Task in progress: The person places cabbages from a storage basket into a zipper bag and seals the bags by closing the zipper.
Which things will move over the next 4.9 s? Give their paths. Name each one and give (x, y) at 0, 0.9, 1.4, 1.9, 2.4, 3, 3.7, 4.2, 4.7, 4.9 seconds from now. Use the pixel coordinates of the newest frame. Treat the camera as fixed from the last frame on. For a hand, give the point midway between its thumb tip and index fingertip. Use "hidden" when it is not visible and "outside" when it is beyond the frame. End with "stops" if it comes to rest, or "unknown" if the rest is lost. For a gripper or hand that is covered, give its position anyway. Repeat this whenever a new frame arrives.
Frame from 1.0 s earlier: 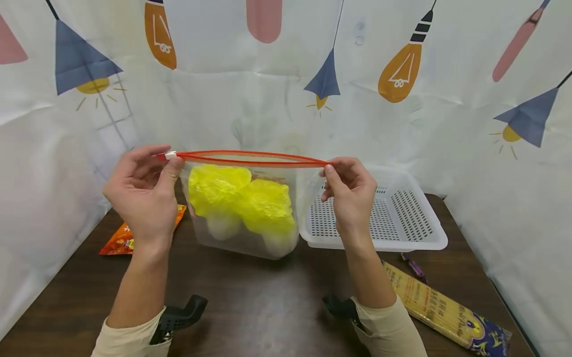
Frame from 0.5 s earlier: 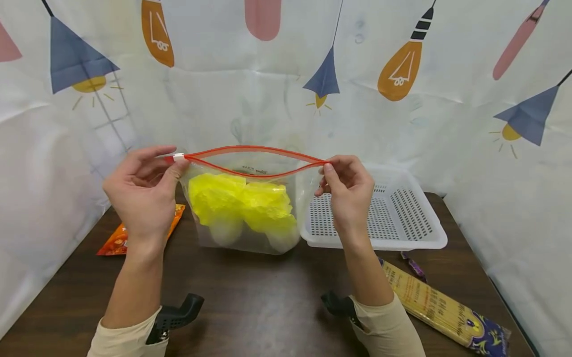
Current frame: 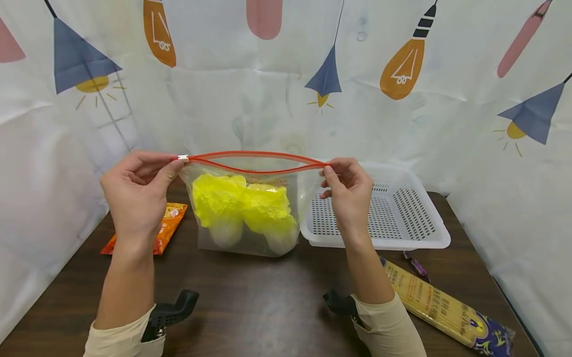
left hand: (167, 159) (173, 160) (174, 161) (174, 163) (175, 161) (184, 165) (176, 164) (174, 165) stops
right hand: (317, 166) (195, 163) (183, 169) (188, 171) (199, 169) (200, 173) (222, 175) (241, 175) (259, 178) (266, 177)

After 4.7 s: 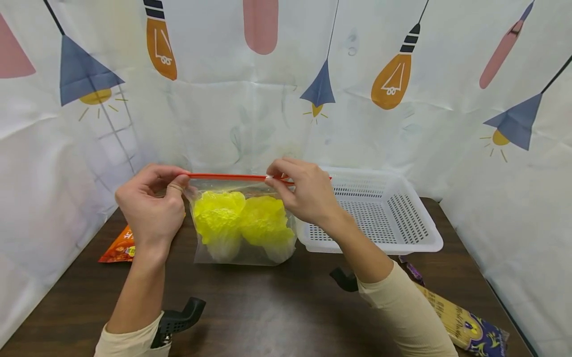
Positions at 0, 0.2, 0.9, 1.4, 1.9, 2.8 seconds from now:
clear red-zipper bag containing cabbages: (246, 218) (246, 218) (243, 218) (240, 218) (243, 214) (244, 180)
left hand: (173, 171) (173, 171) (165, 170) (159, 170) (157, 167) (170, 152)
right hand: (257, 183) (264, 182) (281, 181) (293, 181) (306, 177) (292, 160)

